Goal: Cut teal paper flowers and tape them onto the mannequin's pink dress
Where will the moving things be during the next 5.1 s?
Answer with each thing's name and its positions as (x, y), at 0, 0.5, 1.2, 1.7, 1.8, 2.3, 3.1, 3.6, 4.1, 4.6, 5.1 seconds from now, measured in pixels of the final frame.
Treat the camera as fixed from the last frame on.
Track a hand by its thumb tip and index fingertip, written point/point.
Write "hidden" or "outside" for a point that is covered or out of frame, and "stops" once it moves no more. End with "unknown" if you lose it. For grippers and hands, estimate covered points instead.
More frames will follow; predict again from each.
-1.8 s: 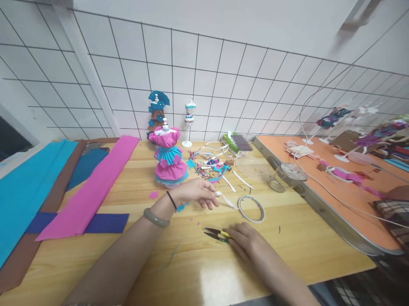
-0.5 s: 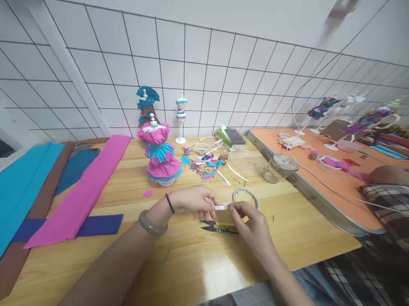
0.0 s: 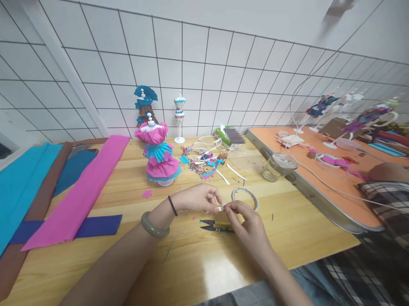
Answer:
yellow-handled thread snips: (219, 226) (219, 226) (219, 226) (219, 226) (219, 226) (219, 226) (219, 226) (217, 230) (239, 214) (235, 211) (236, 211)
small piece of white tape: (220, 208) (221, 207) (220, 211) (220, 215) (220, 214) (222, 210) (224, 205) (223, 205) (219, 201) (215, 201) (216, 203)
left hand: (222, 215)/(222, 206) (223, 217)/(223, 207) (226, 219)/(228, 209) (224, 216)/(231, 207) (224, 217)/(232, 206) (227, 218)/(228, 212) (226, 208)/(222, 210) (230, 198)/(221, 200) (222, 203)/(219, 195) (226, 195)/(219, 196) (227, 198)/(220, 198)
right hand: (228, 208)/(225, 214) (227, 212)/(223, 217) (230, 211)/(227, 216) (230, 212)/(227, 218) (230, 213)/(227, 218) (231, 212)/(228, 216) (235, 220)/(232, 221) (233, 238)/(222, 230) (240, 220)/(238, 214) (235, 216)/(233, 214) (235, 215)/(231, 213)

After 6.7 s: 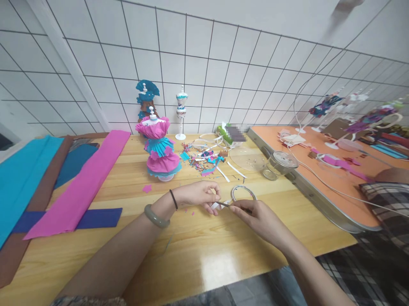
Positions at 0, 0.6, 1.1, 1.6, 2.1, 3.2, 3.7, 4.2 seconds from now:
yellow-handled thread snips: (230, 206) (227, 230) (228, 236) stops
small piece of white tape: (215, 205) (211, 200) (211, 199) (210, 188) (216, 182) hidden (219, 182) (221, 180)
left hand: (227, 198)/(219, 198) (222, 186)/(213, 188) (222, 184)/(212, 187) (213, 174)/(205, 175) (218, 177)/(216, 180) (218, 172)/(216, 174) (222, 177)/(223, 181) (224, 180)/(221, 191)
right hand: (231, 208)/(228, 216) (230, 234)/(222, 228) (229, 207)/(225, 200) (227, 201)/(226, 199) (220, 187)/(219, 187) (212, 194)/(215, 191) (223, 186)/(223, 182) (226, 185)/(221, 179)

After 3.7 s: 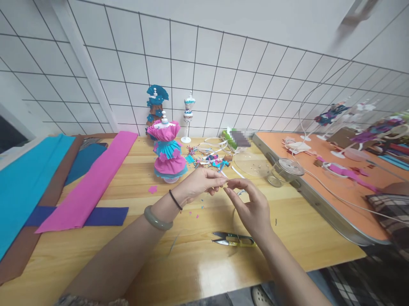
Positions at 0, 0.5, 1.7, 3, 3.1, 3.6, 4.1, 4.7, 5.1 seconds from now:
small piece of white tape: (225, 185) (227, 184) (230, 181) (227, 180) (227, 179) (227, 177) (227, 182) (227, 184) (235, 184)
left hand: (228, 181)/(228, 185) (231, 184)/(227, 195) (230, 177)/(234, 190) (227, 172)/(235, 190) (226, 171)/(234, 189) (227, 171)/(234, 190) (223, 168)/(231, 187) (225, 169)/(231, 190) (225, 167)/(230, 179)
right hand: (229, 189)/(229, 186) (232, 189)/(227, 183) (237, 189)/(228, 180) (229, 191)/(226, 180) (229, 191)/(228, 180) (232, 189)/(228, 182) (230, 194)/(229, 181) (231, 188)/(232, 190) (237, 179)/(236, 183)

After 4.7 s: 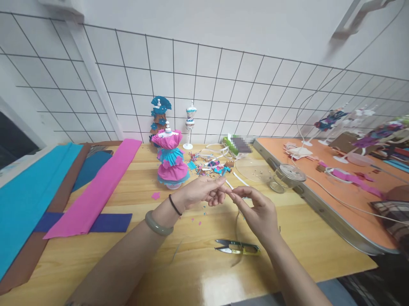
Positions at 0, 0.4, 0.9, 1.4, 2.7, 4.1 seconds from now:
small piece of white tape: (228, 190) (236, 190) (225, 179) (219, 165) (172, 141) (177, 140)
left hand: (226, 176)/(233, 196) (226, 174)/(232, 185) (219, 166)/(229, 179) (197, 150)/(199, 162) (175, 143)/(165, 124) (175, 143)/(168, 126)
right hand: (233, 194)/(233, 196) (239, 185)/(237, 189) (227, 182)/(226, 177) (224, 165)/(219, 169) (180, 156)/(168, 138) (185, 159)/(177, 142)

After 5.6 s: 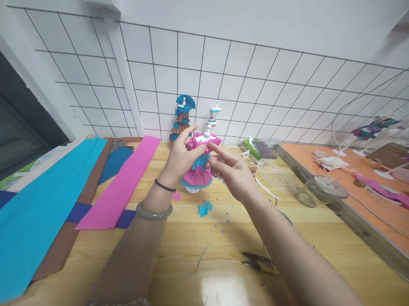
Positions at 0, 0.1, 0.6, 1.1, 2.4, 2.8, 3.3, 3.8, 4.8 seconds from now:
teal paper flower: (208, 207) (208, 207) (208, 207) (210, 201) (209, 148) (210, 146) (210, 147) (209, 146) (208, 144)
right hand: (211, 160)/(206, 143) (214, 159)/(210, 142) (214, 203)/(215, 208) (216, 202)/(217, 205) (213, 148)/(220, 137) (214, 147)/(220, 136) (213, 146)/(220, 137) (214, 144)/(226, 134) (219, 146)/(225, 140)

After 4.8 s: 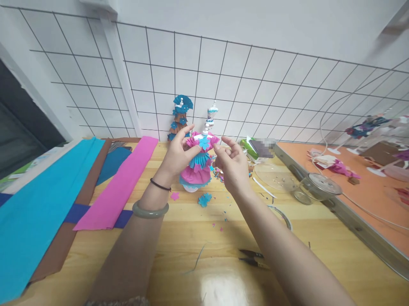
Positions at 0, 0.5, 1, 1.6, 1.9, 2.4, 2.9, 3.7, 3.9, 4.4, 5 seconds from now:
mannequin in pink and teal dress: (199, 160) (196, 160) (197, 159) (203, 164) (203, 166) (202, 166) (205, 167) (207, 168) stops
left hand: (204, 146)/(197, 126) (205, 149)/(192, 122) (205, 153)/(182, 117) (209, 157)/(187, 123) (210, 159)/(193, 122) (213, 155)/(190, 117) (215, 158)/(191, 115) (216, 158)/(196, 119) (218, 160)/(197, 119) (221, 157)/(201, 119) (220, 157)/(200, 119)
right hand: (215, 145)/(222, 139) (237, 184)/(238, 178) (254, 205)/(253, 199) (232, 184)/(231, 180) (222, 158)/(222, 157) (221, 153)/(221, 154) (221, 153)/(222, 152) (220, 157)/(221, 149) (220, 157)/(222, 149) (223, 154)/(228, 146) (226, 155)/(233, 144)

